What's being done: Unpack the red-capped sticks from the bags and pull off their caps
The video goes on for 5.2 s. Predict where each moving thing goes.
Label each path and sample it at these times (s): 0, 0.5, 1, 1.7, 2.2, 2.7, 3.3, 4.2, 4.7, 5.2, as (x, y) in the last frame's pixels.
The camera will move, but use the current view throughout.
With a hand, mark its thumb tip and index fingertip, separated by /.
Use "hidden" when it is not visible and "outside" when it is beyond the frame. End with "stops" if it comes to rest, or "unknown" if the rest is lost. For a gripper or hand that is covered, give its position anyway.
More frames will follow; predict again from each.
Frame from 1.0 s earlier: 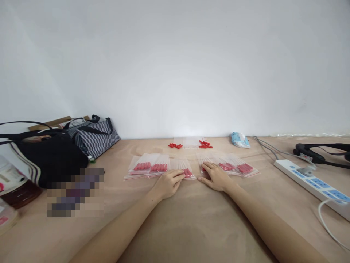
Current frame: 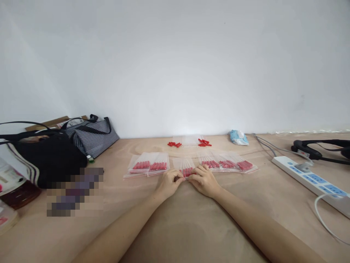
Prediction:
clear zip bag of red-capped sticks: (184, 168) (184, 168) (184, 169) (186, 180) (185, 179) (185, 179) (185, 179) (184, 179) (180, 178) (179, 181)
bunch of red-capped sticks: hidden hidden hidden hidden hidden hidden hidden (188, 179) (205, 165) (196, 164)
left hand: (185, 178)/(185, 181) (185, 177)/(188, 180) (181, 173)/(184, 174) (183, 186)/(184, 176) (180, 184)/(181, 176) (181, 183)/(181, 177) (180, 183)/(182, 175) (179, 180)/(181, 177) (173, 181)/(174, 175) (172, 186)/(174, 176)
right hand: (190, 178)/(189, 181) (189, 178)/(186, 182) (191, 180)/(189, 183) (198, 178)/(194, 176) (195, 180)/(197, 181) (192, 185)/(192, 178) (192, 187)/(191, 177) (191, 183)/(187, 180) (209, 167)/(207, 165) (196, 166)/(194, 164)

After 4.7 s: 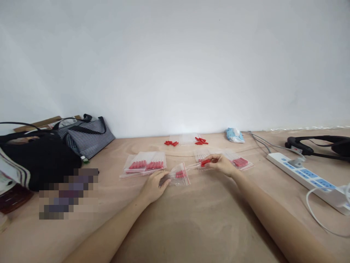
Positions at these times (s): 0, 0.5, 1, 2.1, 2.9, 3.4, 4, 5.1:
clear zip bag of red-capped sticks: (176, 177) (175, 180) (175, 183) (176, 186) (133, 160) (116, 171) stops
clear zip bag of red-capped sticks: (155, 163) (155, 163) (155, 163) (155, 163) (155, 163) (156, 164) (174, 169) (175, 170)
bunch of red-capped sticks: (201, 164) (192, 162) (188, 163) stops
bunch of red-capped sticks: (178, 175) (178, 175) (179, 180) (198, 156) (194, 162) stops
left hand: (169, 180)/(171, 174) (169, 186)/(170, 175) (169, 188)/(172, 177) (170, 179)/(170, 178) (128, 156)/(124, 156) (150, 165)/(149, 165) (177, 180)/(176, 183) (176, 180)/(176, 183)
right hand: (205, 165)/(203, 163) (192, 165)/(190, 163) (185, 182)/(185, 179) (198, 156)/(198, 154) (186, 166)/(186, 167) (169, 169)/(166, 171) (187, 179)/(185, 179) (180, 179)/(178, 182)

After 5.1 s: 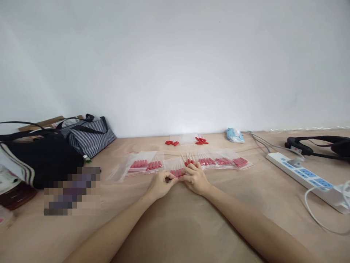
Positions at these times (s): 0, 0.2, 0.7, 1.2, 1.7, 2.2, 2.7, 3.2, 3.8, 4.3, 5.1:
clear zip bag of red-capped sticks: (175, 169) (175, 169) (178, 182) (177, 184) (176, 184) (174, 183) (176, 182) (176, 182) (177, 184) (175, 187) (176, 188)
bunch of red-capped sticks: hidden hidden hidden hidden hidden (176, 181) (186, 175) (210, 150) (199, 161) stops
bunch of red-capped sticks: hidden hidden hidden hidden hidden hidden (178, 185) (178, 185) (178, 185) (179, 188) (199, 172)
left hand: (176, 179)/(176, 182) (174, 178)/(173, 183) (172, 176)/(177, 167) (174, 188)/(177, 177) (172, 188)/(177, 177) (171, 186)/(176, 177) (171, 185)/(175, 178) (170, 186)/(174, 178) (172, 188)/(177, 180) (174, 191)/(180, 177) (173, 193)/(181, 178)
right hand: (180, 178)/(178, 181) (179, 180)/(178, 184) (191, 188)/(190, 190) (190, 181)/(186, 175) (181, 187)/(180, 182) (177, 190)/(174, 179) (184, 178)/(183, 175) (214, 150)/(215, 150) (195, 166)/(196, 159) (182, 199)/(177, 187) (201, 175)/(201, 170)

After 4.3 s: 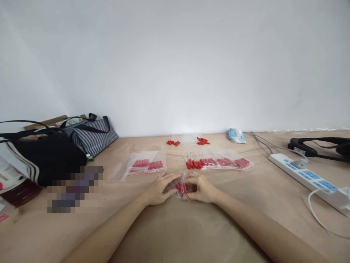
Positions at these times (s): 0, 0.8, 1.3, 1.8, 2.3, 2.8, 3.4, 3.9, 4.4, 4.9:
clear zip bag of red-capped sticks: (177, 187) (177, 187) (177, 187) (175, 194) (181, 190) (126, 166) (113, 175) stops
clear zip bag of red-capped sticks: (156, 161) (156, 161) (156, 161) (156, 161) (156, 161) (156, 161) (157, 160) (174, 166) stops
bunch of red-capped sticks: (180, 188) (200, 172) (205, 155) (201, 162) stops
left hand: (175, 191)/(181, 177) (175, 193)/(182, 178) (171, 177)/(174, 176) (172, 186)/(173, 183) (174, 185)/(174, 180) (121, 166)/(120, 161) (156, 167)/(160, 169) (178, 178)/(179, 175) (175, 176)/(176, 179) (174, 176)/(175, 178)
right hand: (184, 199)/(179, 187) (203, 175)/(203, 171) (204, 158)/(205, 154) (192, 168)/(194, 168) (193, 168)/(194, 177) (193, 178)/(193, 179) (193, 180)/(192, 182) (186, 175)/(184, 176) (186, 177)/(181, 176) (179, 173)/(177, 175)

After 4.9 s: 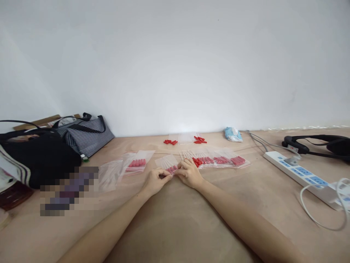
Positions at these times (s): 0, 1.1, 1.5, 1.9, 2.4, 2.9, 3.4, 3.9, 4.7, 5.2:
clear zip bag of red-capped sticks: (170, 166) (170, 184) (168, 183) (169, 183) (166, 182) (166, 182) (162, 185) (172, 191) stops
bunch of red-capped sticks: hidden hidden (173, 181) (175, 180) (187, 170) (181, 158) (181, 163) stops
bunch of red-capped sticks: hidden hidden hidden hidden (167, 180) (167, 180) (167, 180) (175, 187) (199, 165) (185, 158)
left hand: (171, 175)/(172, 178) (163, 189)/(170, 176) (163, 185)/(168, 179) (163, 185)/(167, 180) (160, 184)/(165, 179) (158, 190)/(164, 178) (157, 185)/(159, 181) (170, 196)/(176, 185) (170, 197)/(175, 180) (167, 186)/(170, 180)
right hand: (176, 173)/(174, 175) (181, 180)/(179, 181) (176, 193)/(177, 184) (181, 186)/(179, 182) (188, 169)/(191, 168) (179, 163)/(175, 164) (179, 167)/(177, 164) (178, 197)/(177, 186) (203, 165)/(202, 162) (187, 160)/(180, 159)

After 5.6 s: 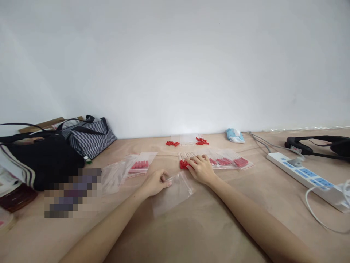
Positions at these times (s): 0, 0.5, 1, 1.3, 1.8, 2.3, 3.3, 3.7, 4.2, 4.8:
clear zip bag of red-capped sticks: (172, 194) (120, 163) (113, 175) stops
clear zip bag of red-capped sticks: (141, 163) (141, 163) (142, 161) (146, 159) (165, 166) (169, 171) (169, 171) (169, 171) (167, 171) (170, 176)
left hand: (170, 183)/(168, 178) (112, 160)/(107, 161) (131, 172)/(141, 167) (144, 166)/(148, 165) (168, 177)/(170, 179) (171, 183)/(171, 185) (172, 181)/(171, 184) (172, 179)/(173, 182) (169, 178)/(170, 183) (162, 184)/(171, 175)
right hand: (188, 166)/(184, 161) (198, 177)/(194, 177) (197, 178)/(194, 178) (197, 178)/(194, 178) (184, 181)/(182, 181) (184, 181)/(177, 181) (178, 179)/(177, 181) (177, 178)/(174, 180) (175, 182)/(174, 184) (182, 180)/(181, 180)

